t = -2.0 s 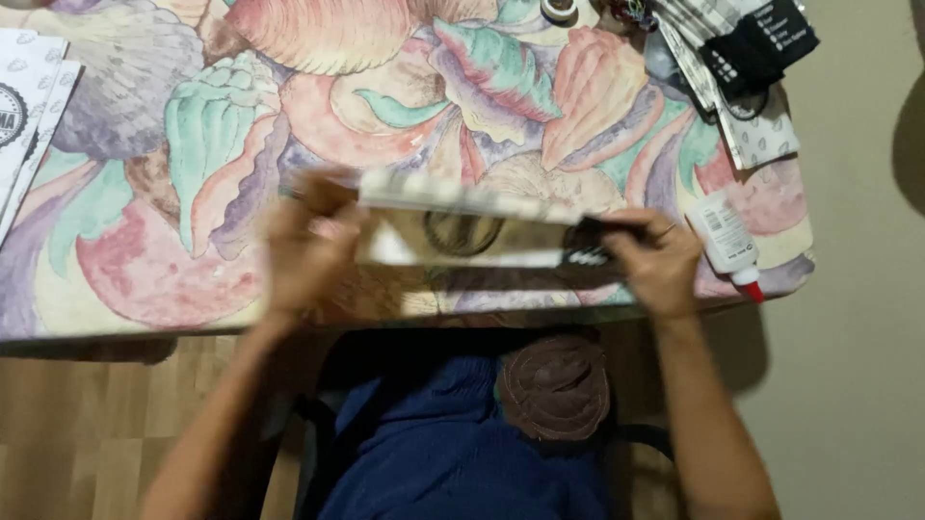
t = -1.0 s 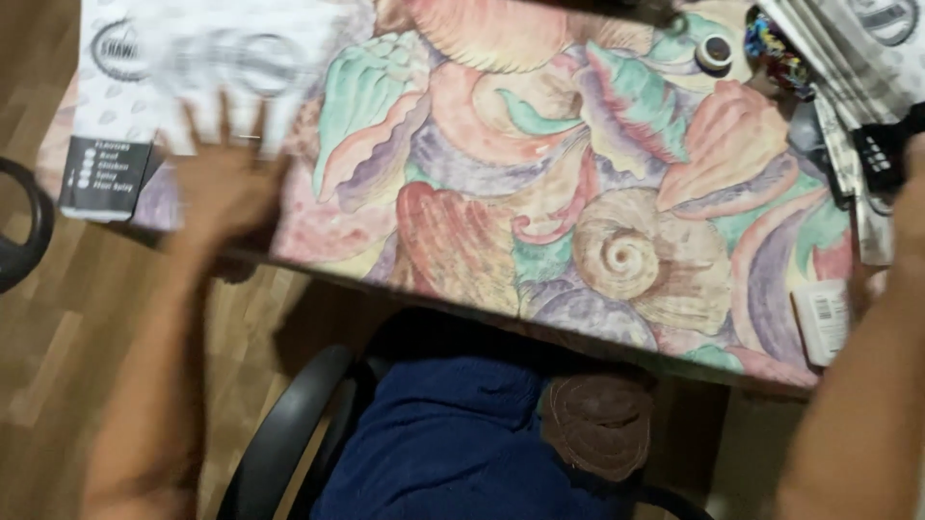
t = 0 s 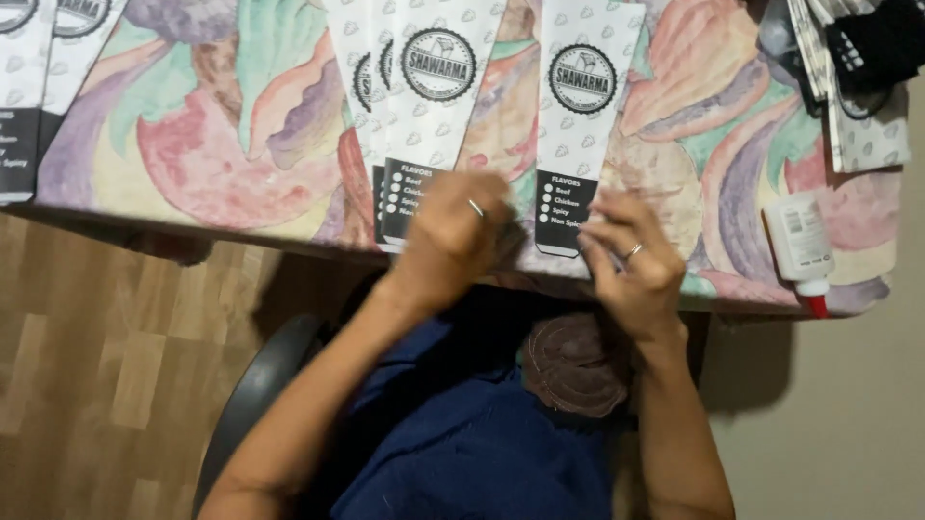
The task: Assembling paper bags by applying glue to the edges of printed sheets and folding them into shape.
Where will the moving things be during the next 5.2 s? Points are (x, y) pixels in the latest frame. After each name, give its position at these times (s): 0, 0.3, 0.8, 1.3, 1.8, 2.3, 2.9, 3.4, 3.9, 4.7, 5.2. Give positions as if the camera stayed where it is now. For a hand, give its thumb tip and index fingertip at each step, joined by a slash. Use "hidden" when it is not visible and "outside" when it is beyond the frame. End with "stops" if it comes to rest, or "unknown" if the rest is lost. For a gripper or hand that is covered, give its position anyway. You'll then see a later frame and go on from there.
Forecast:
printed shawarma paper sleeve: (580, 118) (585, 126) (584, 136) (582, 135) (671, 151) (715, 154) (715, 154) (715, 154) (715, 154) (741, 164) (737, 162)
printed shawarma paper sleeve: (431, 108) (431, 108) (431, 108) (431, 108) (434, 105) (551, 136) (564, 135) (563, 135) (565, 136) (664, 150) (662, 147)
left hand: (504, 211)/(512, 199) (558, 267)/(559, 246) (562, 261)/(556, 258) (542, 258)/(555, 252) (452, 228)/(480, 172) (539, 244)/(557, 226) (546, 264)/(543, 258) (544, 257)/(543, 246) (526, 262)/(551, 230) (638, 280)/(657, 242) (423, 216)/(433, 159)
right hand: (576, 233)/(579, 225) (559, 269)/(569, 248) (571, 261)/(579, 261) (595, 259)/(584, 250) (642, 266)/(640, 243) (589, 271)/(592, 265) (557, 268)/(561, 261) (568, 259)/(571, 252) (602, 261)/(600, 246) (702, 269)/(717, 249) (716, 271)/(720, 258)

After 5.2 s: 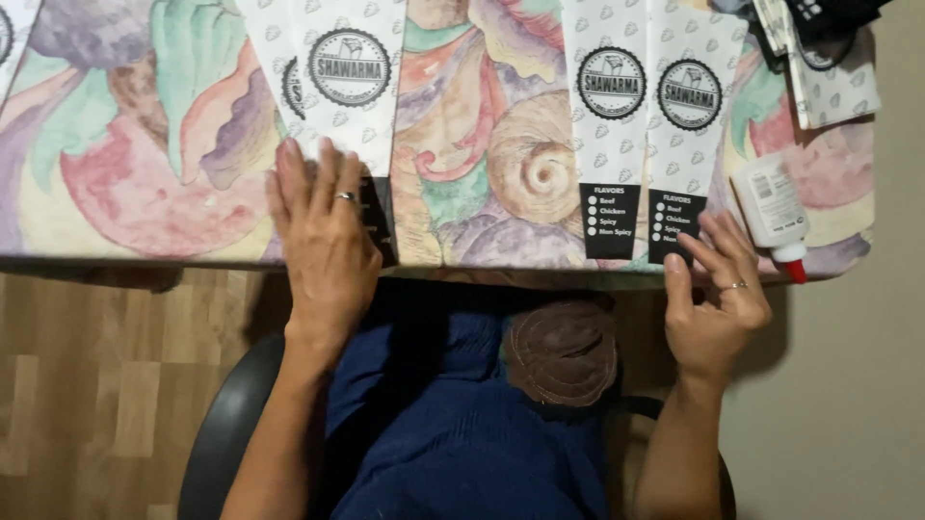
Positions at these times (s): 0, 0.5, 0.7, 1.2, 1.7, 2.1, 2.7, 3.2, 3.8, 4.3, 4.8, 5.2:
printed shawarma paper sleeve: (350, 114) (483, 127) (481, 127) (483, 126) (485, 126) (508, 122) (558, 125) (548, 125) stops
printed shawarma paper sleeve: hidden (337, 132) (337, 132) (337, 132) (337, 132) (337, 132) (337, 132) (333, 133) (465, 124) stops
left hand: (370, 223)/(371, 162) (483, 243)/(481, 225) (485, 275)/(481, 257) (483, 257)/(479, 254) (476, 259)/(484, 241) (501, 263)/(518, 231) (540, 266)/(561, 231) (368, 229)/(373, 198) (372, 232)/(380, 173) (469, 263)/(464, 249) (465, 254)/(464, 243) (461, 255)/(465, 240)
right hand: (678, 249)/(681, 235) (485, 280)/(494, 246) (486, 278)/(495, 243) (496, 259)/(504, 257) (496, 255)/(508, 245) (611, 248)/(606, 229) (604, 255)/(616, 233) (561, 264)/(566, 248) (447, 275)/(454, 231) (476, 265)/(481, 251) (485, 252)/(490, 252) (473, 250)/(477, 239)

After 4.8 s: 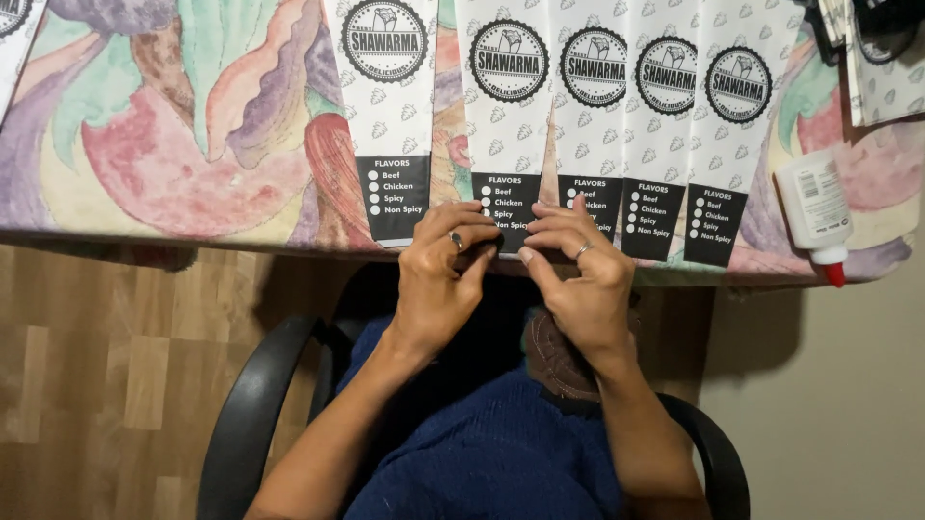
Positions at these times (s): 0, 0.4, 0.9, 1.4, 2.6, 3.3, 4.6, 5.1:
printed shawarma paper sleeve: (387, 92) (387, 92) (387, 92) (387, 92) (441, 102) (442, 104) (436, 109) (434, 111)
left hand: (498, 245)/(499, 233) (494, 246)/(499, 231) (513, 249)/(529, 219) (516, 247)/(530, 216) (445, 253)/(438, 229) (442, 236)/(440, 229) (356, 195)/(354, 148) (403, 186)/(371, 142)
right hand: (521, 244)/(527, 244) (509, 241)/(514, 230) (580, 247)/(580, 221) (580, 243)/(581, 216) (491, 253)/(494, 229) (457, 240)/(465, 238) (461, 251)/(442, 236) (460, 250)/(443, 233)

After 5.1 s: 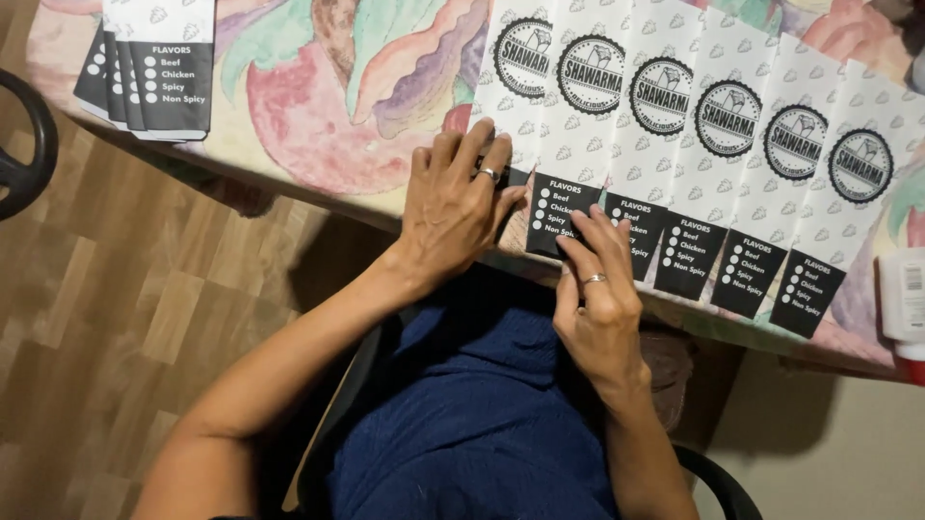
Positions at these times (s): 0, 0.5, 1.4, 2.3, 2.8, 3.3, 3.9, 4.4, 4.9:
printed shawarma paper sleeve: (168, 35) (168, 35) (168, 35) (431, 60) (438, 65) (433, 66) (444, 76) stops
printed shawarma paper sleeve: hidden hidden hidden (167, 30) (167, 30) (167, 30) (167, 30) (289, 42) (367, 48)
left hand: (527, 186)/(509, 138) (463, 244)/(470, 227) (479, 220)/(478, 213) (443, 187)/(450, 149) (404, 204)/(402, 179) (392, 204)/(400, 197) (373, 198)/(401, 185) (330, 141)/(330, 112) (355, 166)/(345, 132)
right hand: (569, 259)/(559, 239) (475, 255)/(486, 241) (498, 228)/(503, 223) (500, 234)/(491, 219) (478, 228)/(473, 212) (407, 212)/(417, 206) (433, 204)/(429, 201) (441, 214)/(417, 194) (438, 206)/(422, 191)

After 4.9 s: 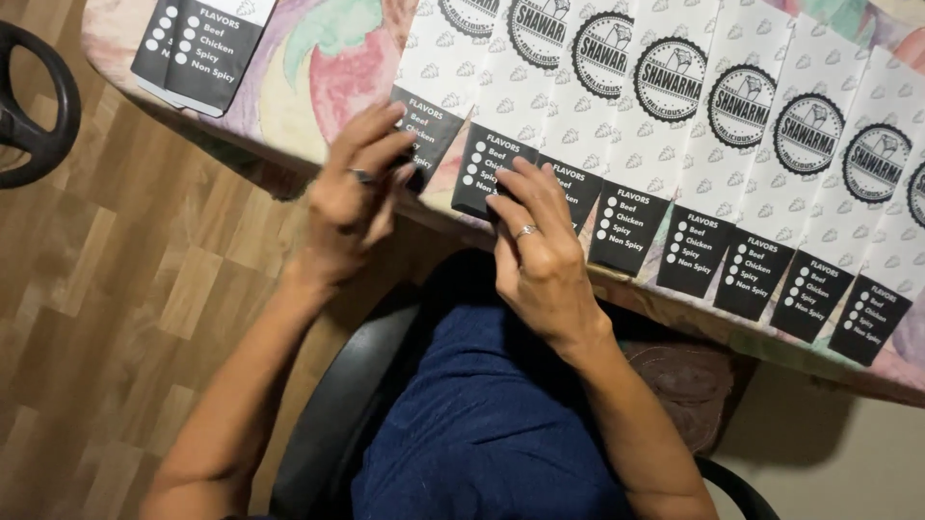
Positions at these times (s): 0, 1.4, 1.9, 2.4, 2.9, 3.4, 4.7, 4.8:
printed shawarma paper sleeve: (224, 17) (224, 17) (249, 18) (370, 32) (371, 33) (374, 38) (386, 39) (385, 41)
printed shawarma paper sleeve: hidden hidden (168, 32) (168, 32) (168, 32) (168, 32) (292, 36) (296, 35)
left hand: (419, 171)/(414, 137) (405, 167)/(401, 149) (293, 97)/(264, 45) (381, 135)/(374, 94) (334, 176)/(328, 153) (329, 150)/(326, 148) (267, 105)/(276, 71) (267, 104)/(275, 71)
right hand: (502, 218)/(488, 202) (429, 193)/(428, 185) (424, 193)/(416, 174) (427, 192)/(417, 178) (335, 191)/(347, 172) (343, 164)/(356, 170) (365, 171)/(339, 151) (364, 171)/(339, 152)

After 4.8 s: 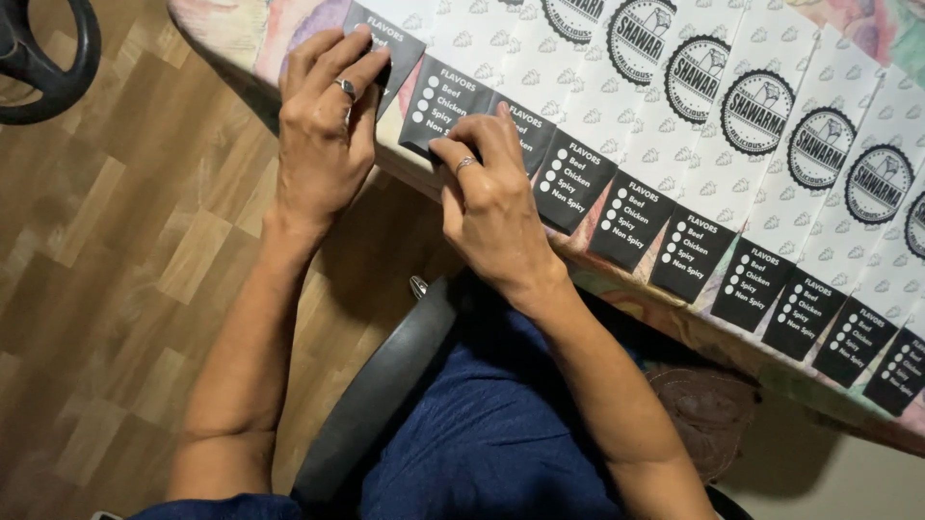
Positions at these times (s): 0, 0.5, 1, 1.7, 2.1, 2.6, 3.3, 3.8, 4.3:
left hand: (363, 83)/(382, 50) (342, 116)/(343, 93) (338, 91)/(340, 87) (321, 82)/(345, 59) (406, 121)/(361, 110) (832, 337)/(872, 327) (869, 404)/(901, 381) (841, 397)/(881, 372) (852, 402)/(883, 375)
right hand: (454, 164)/(436, 143) (349, 138)/(368, 118) (360, 112)/(369, 117) (401, 123)/(379, 112) (629, 201)/(662, 174) outside outside outside (924, 444)/outside

